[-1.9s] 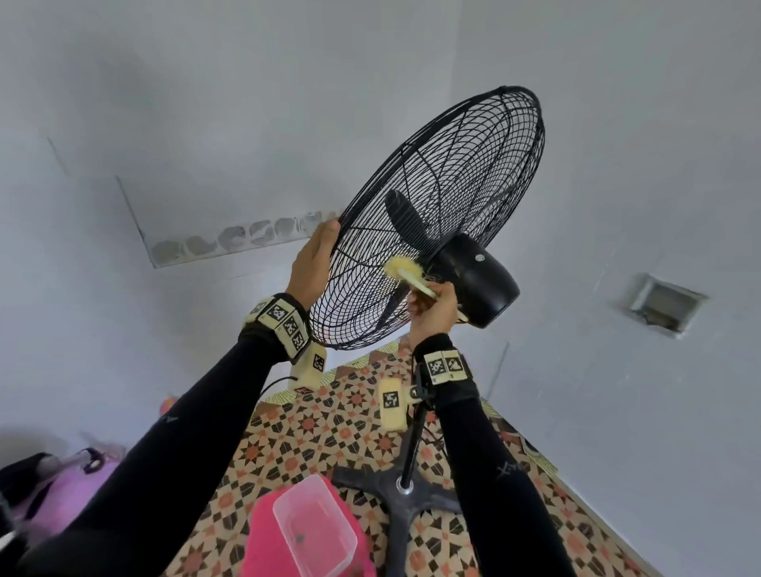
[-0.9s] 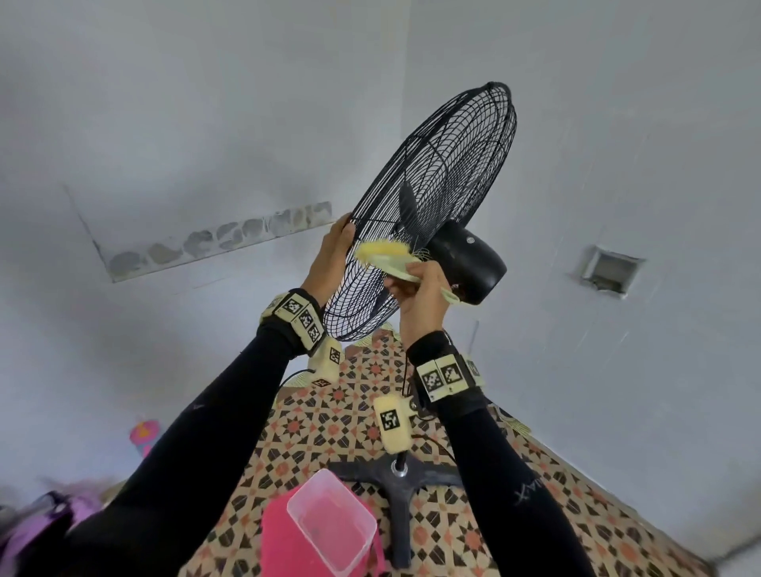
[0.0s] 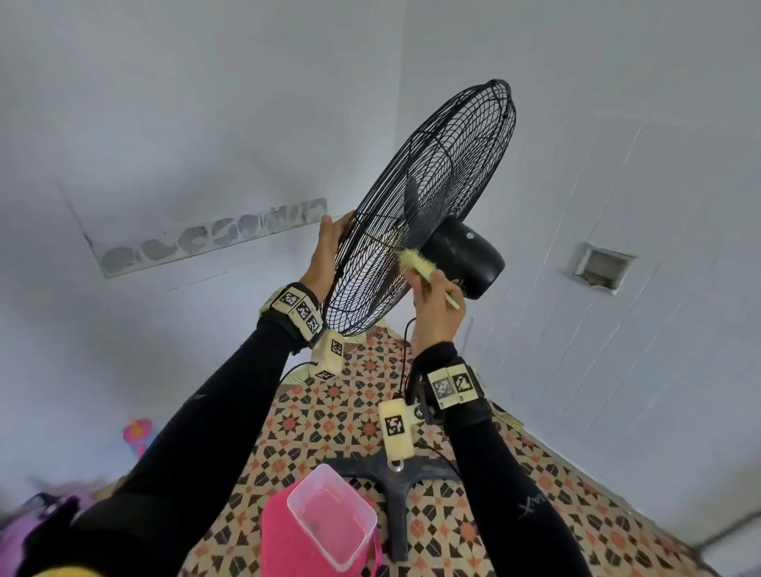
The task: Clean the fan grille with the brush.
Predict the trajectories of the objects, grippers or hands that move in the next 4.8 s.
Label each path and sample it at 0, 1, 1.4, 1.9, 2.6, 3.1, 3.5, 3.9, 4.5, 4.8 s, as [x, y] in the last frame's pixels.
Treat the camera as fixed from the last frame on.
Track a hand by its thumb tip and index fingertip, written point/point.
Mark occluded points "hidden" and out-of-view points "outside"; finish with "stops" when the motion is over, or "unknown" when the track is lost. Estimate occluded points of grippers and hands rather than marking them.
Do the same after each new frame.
yellow-bristled hand brush: [422, 268] [380, 256] [363, 275] [363, 271] [376, 315] [390, 306] [391, 300] [382, 303] [385, 299] [380, 320]
left hand: [327, 217]/[356, 219] [345, 220]/[358, 219] [354, 227]/[356, 218] [353, 227]/[354, 219] [373, 221]/[357, 224] [383, 217]/[352, 229] [387, 215]/[356, 232] [386, 217]/[354, 230] [369, 224]/[346, 234] [367, 227]/[349, 235]
right hand: [433, 273]/[430, 273] [371, 276]/[367, 279] [354, 304]/[354, 307] [357, 298]/[360, 303] [379, 333]/[376, 314] [386, 325]/[389, 321] [402, 319]/[401, 275] [394, 316]/[385, 314] [401, 311]/[395, 310] [395, 327]/[389, 326]

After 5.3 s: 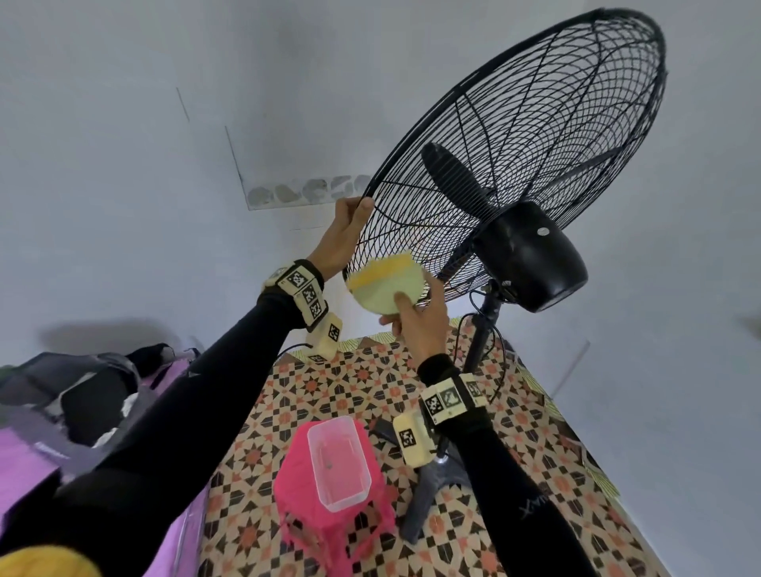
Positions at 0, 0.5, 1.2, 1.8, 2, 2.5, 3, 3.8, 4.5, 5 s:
yellow-bristled hand brush: [386, 283] [418, 264] [408, 292] [434, 253] [433, 249] [421, 259] [429, 258] [449, 242] [438, 263] [434, 269]
left hand: [367, 203]/[365, 210] [364, 202]/[363, 211] [401, 215]/[372, 196] [407, 222]/[369, 197] [405, 221]/[368, 197] [404, 224]/[369, 200] [406, 223]/[370, 200] [405, 225]/[368, 201] [406, 224]/[369, 203] [405, 241]/[376, 199]
right hand: [402, 295]/[422, 271] [432, 280]/[455, 254] [424, 295]/[439, 273] [438, 257]/[443, 268] [440, 255]/[447, 263] [435, 251]/[430, 257] [443, 244]/[439, 253] [468, 240]/[465, 246] [453, 249]/[451, 257] [454, 254]/[451, 257]

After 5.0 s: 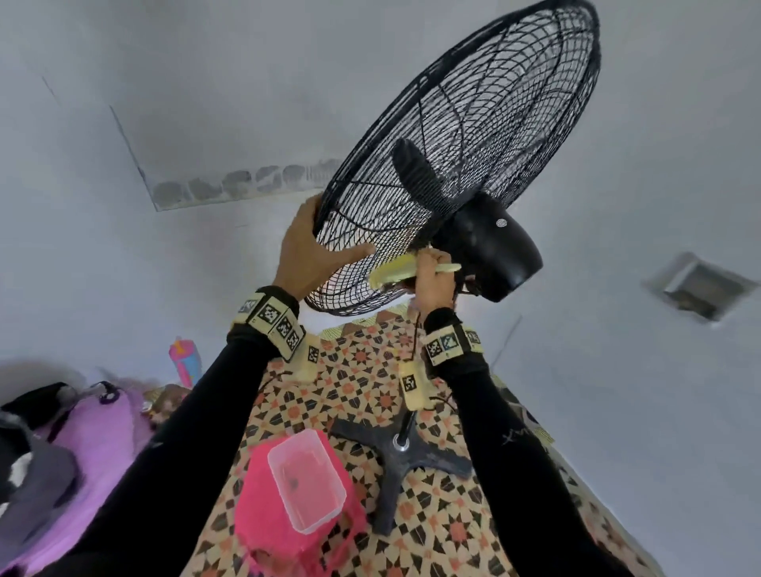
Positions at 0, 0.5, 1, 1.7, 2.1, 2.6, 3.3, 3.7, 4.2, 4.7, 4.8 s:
yellow-bristled hand brush: [401, 270] [408, 268] [425, 257] [455, 227] [457, 229] [432, 246] [461, 228] [418, 252] [402, 263] [418, 264] [426, 253]
right hand: [421, 253]/[417, 256] [434, 257]/[435, 254] [447, 237]/[454, 237] [485, 224]/[491, 214] [490, 228]/[496, 221] [458, 235]/[455, 235] [486, 228]/[483, 228] [427, 238]/[427, 232] [427, 245]/[424, 246] [448, 250]/[442, 251] [451, 244]/[448, 244]

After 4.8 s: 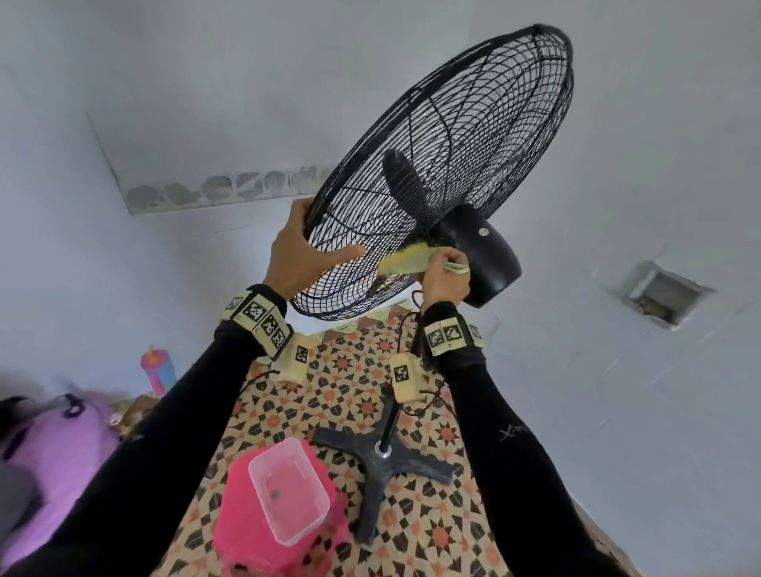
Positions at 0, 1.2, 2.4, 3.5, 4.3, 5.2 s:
yellow-bristled hand brush: [411, 261] [382, 291] [301, 323] [313, 318] [380, 311] [338, 336]
left hand: [362, 246]/[325, 208] [347, 261]/[313, 222] [318, 252]/[318, 226] [319, 258]/[315, 234] [322, 255]/[316, 232] [335, 268]/[304, 245]
right hand: [436, 252]/[433, 252] [394, 301]/[416, 292] [311, 343]/[340, 318] [319, 337]/[330, 329] [381, 326]/[385, 323] [320, 351]/[321, 350]

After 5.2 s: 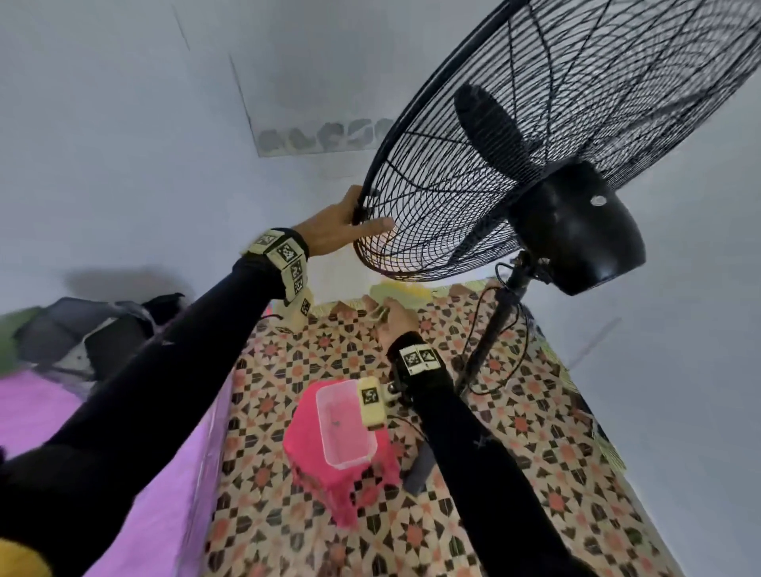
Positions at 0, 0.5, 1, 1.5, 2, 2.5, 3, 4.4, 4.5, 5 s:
yellow-bristled hand brush: [398, 295] [381, 282] [373, 275] [400, 270] [411, 276] [421, 283] [446, 259] [458, 246] [477, 256] [479, 242]
left hand: [394, 222]/[377, 195] [390, 225]/[376, 200] [389, 220]/[377, 195] [393, 225]/[375, 199] [401, 231]/[375, 197] [402, 233]/[373, 203] [403, 230]/[371, 190] [430, 187]/[387, 117] stops
right hand: [379, 305]/[378, 305] [368, 295]/[368, 287] [363, 291]/[363, 286] [407, 294]/[408, 285] [418, 295]/[417, 292] [424, 296]/[420, 294] [446, 280]/[445, 269] [468, 272]/[476, 276] [477, 275]/[481, 274] [476, 260]/[481, 258]

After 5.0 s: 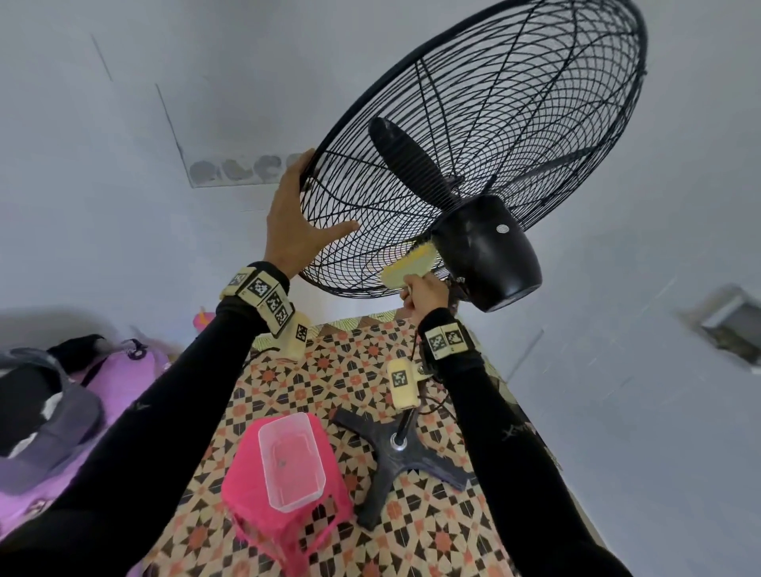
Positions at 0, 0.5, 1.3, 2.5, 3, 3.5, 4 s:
left hand: [359, 221]/[312, 159] [357, 223]/[310, 161] [357, 224]/[309, 163] [343, 233]/[307, 176] [334, 265]/[303, 219] [331, 276]/[312, 237] [330, 279]/[314, 240]
right hand: [408, 284]/[411, 282] [407, 282]/[405, 280] [412, 281]/[414, 269] [405, 283]/[417, 274] [408, 275]/[432, 266] [409, 266]/[427, 265] [401, 272]/[403, 271]

